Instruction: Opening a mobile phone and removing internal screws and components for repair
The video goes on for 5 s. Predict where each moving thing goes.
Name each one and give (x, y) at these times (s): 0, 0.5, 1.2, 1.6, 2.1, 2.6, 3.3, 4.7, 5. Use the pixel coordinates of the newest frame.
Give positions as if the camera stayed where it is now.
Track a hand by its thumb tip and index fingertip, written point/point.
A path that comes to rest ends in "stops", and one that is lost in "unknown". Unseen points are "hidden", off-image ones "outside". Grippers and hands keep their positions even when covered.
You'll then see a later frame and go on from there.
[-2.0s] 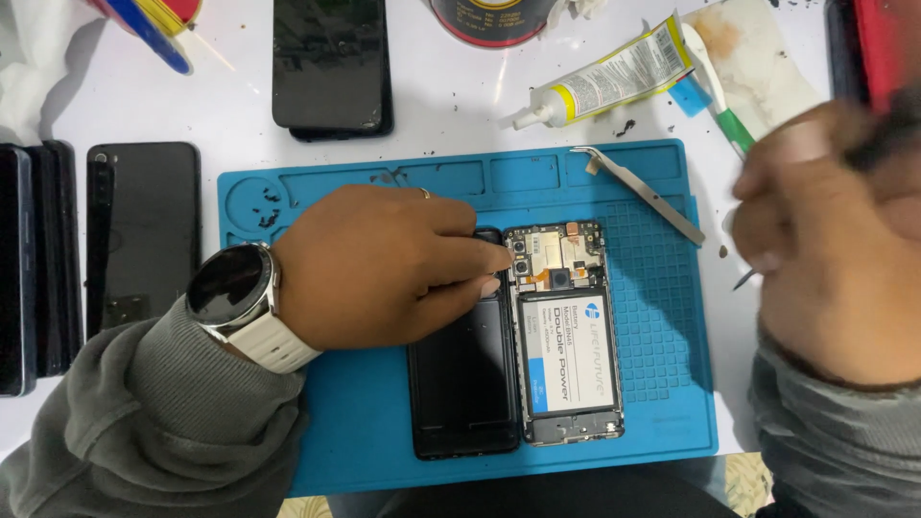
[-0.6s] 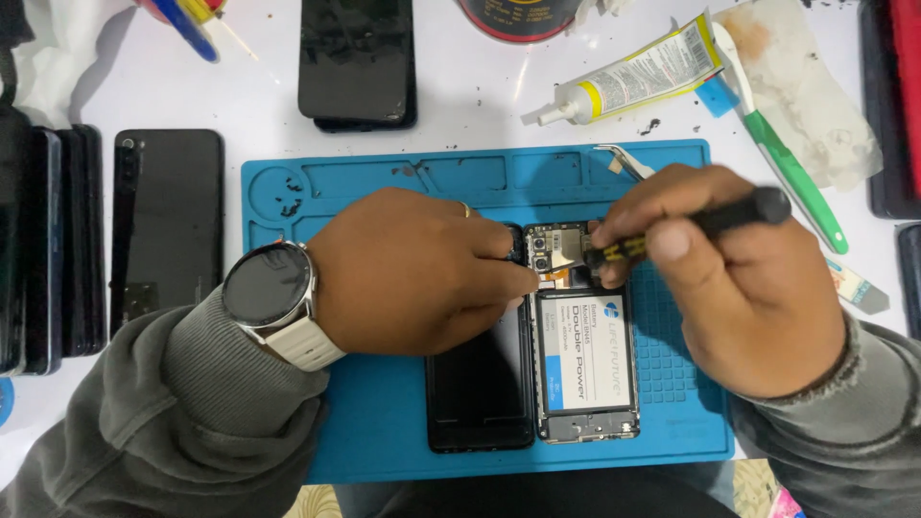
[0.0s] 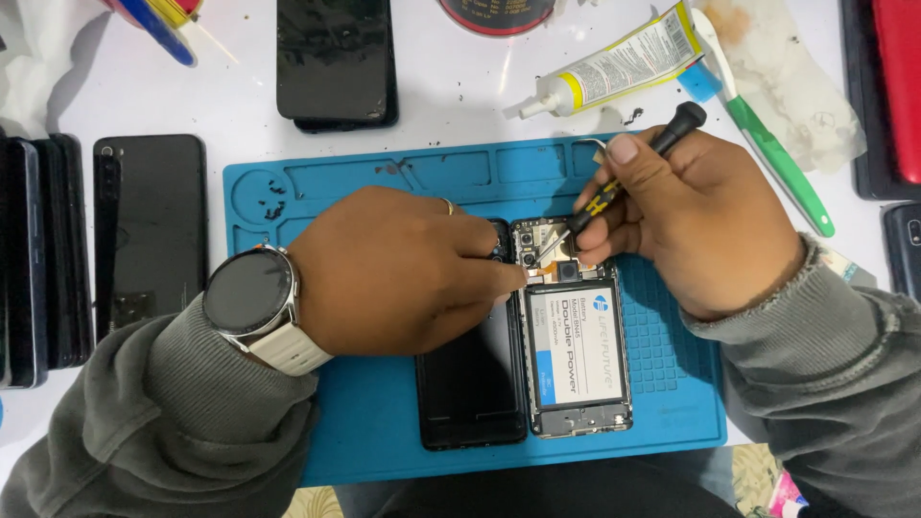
black and yellow precision screwdriver: (619, 184) (656, 169) (627, 269) (624, 267) (607, 250) (650, 237) (742, 170) (765, 159) (701, 171)
small black camera module with orange flex cable: (566, 270) (566, 270) (566, 270) (566, 270) (566, 270) (556, 265) (470, 303) (469, 315) (469, 315)
left hand: (495, 299)/(498, 285) (493, 298)/(497, 287) (495, 300)/(500, 287) (494, 299)/(497, 288) (495, 298)/(492, 289) (514, 268)/(515, 265) (438, 295)/(414, 307) (463, 248)/(469, 241) (455, 240)/(481, 245)
right hand: (617, 137)/(594, 185) (668, 110)/(625, 171) (608, 287)/(586, 248) (607, 284)/(584, 256) (597, 272)/(623, 274) (603, 260)/(602, 253) (661, 182)/(668, 195) (682, 162)/(691, 180) (671, 183)/(678, 168)

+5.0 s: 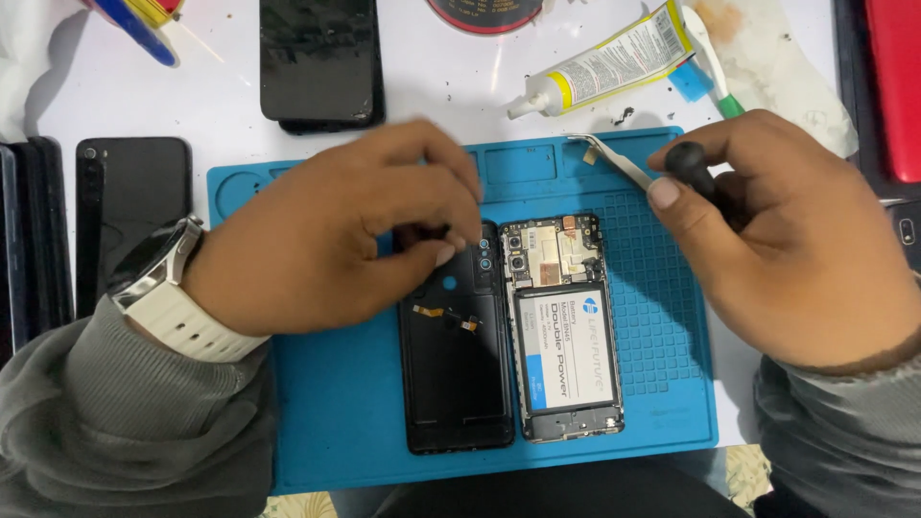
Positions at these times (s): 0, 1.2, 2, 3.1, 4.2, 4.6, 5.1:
black and yellow precision screwdriver: (691, 173) (641, 262) stops
curved metal tweezers: (626, 167) (627, 168) (653, 260) (647, 258) (654, 239) (653, 225) (654, 217)
left hand: (442, 245)/(468, 250) (462, 263)/(485, 249) (461, 283)/(504, 255) stops
right hand: (662, 185)/(668, 169) (649, 196)/(653, 168) (684, 259)/(670, 256) (680, 260)/(655, 247) (685, 245)/(669, 225) (676, 234)/(668, 211) (677, 224)/(671, 202)

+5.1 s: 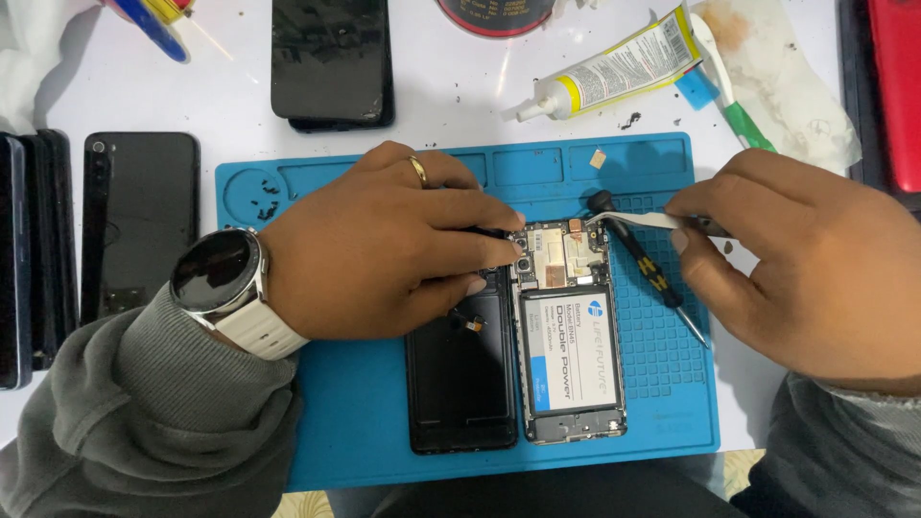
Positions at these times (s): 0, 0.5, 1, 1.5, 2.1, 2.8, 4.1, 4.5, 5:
black and yellow precision screwdriver: (648, 266) (648, 266) (648, 266) (648, 266) (648, 266) (648, 266) (645, 230) (633, 250) (563, 277)
curved metal tweezers: (662, 220) (677, 228) (671, 229) (659, 229) (657, 231) (688, 206) (653, 170) stops
right hand: (684, 228)/(678, 207) (697, 229)/(687, 217) (696, 231)/(686, 216) (682, 231)/(678, 223) (695, 240)/(669, 216) (701, 222)/(702, 190) (621, 243)/(661, 162) (602, 266)/(661, 191) (575, 313)/(578, 282)

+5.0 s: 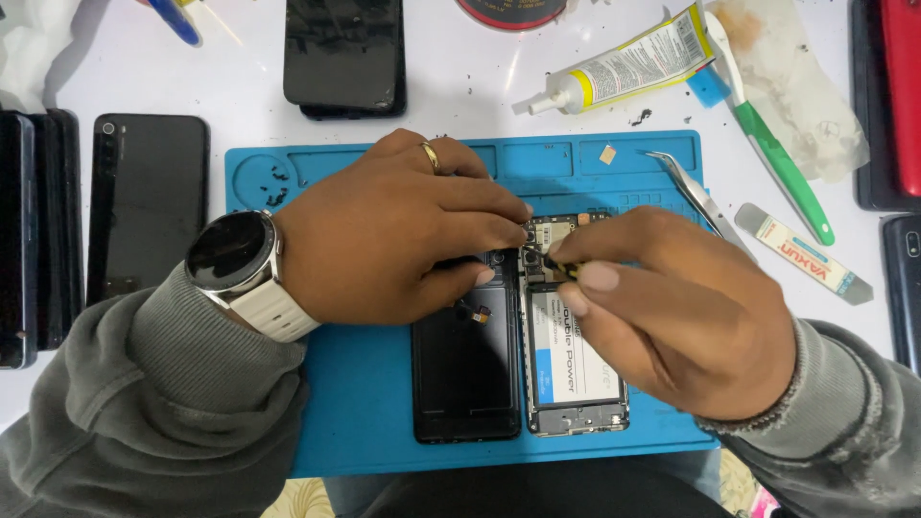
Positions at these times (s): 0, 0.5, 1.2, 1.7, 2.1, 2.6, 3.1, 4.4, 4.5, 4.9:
black and yellow precision screwdriver: (573, 269) (600, 238) (578, 239) (580, 240) (594, 237) (609, 246) (603, 240) (588, 243) (588, 244) (608, 238)
right hand: (585, 305)/(592, 272) (591, 256)/(585, 169) (555, 261)/(568, 182) (564, 246)/(550, 190) (559, 243)/(582, 184) (576, 260)/(620, 193) (562, 264)/(629, 168) (572, 257)/(561, 190) (582, 269)/(581, 185) (590, 258)/(645, 135)

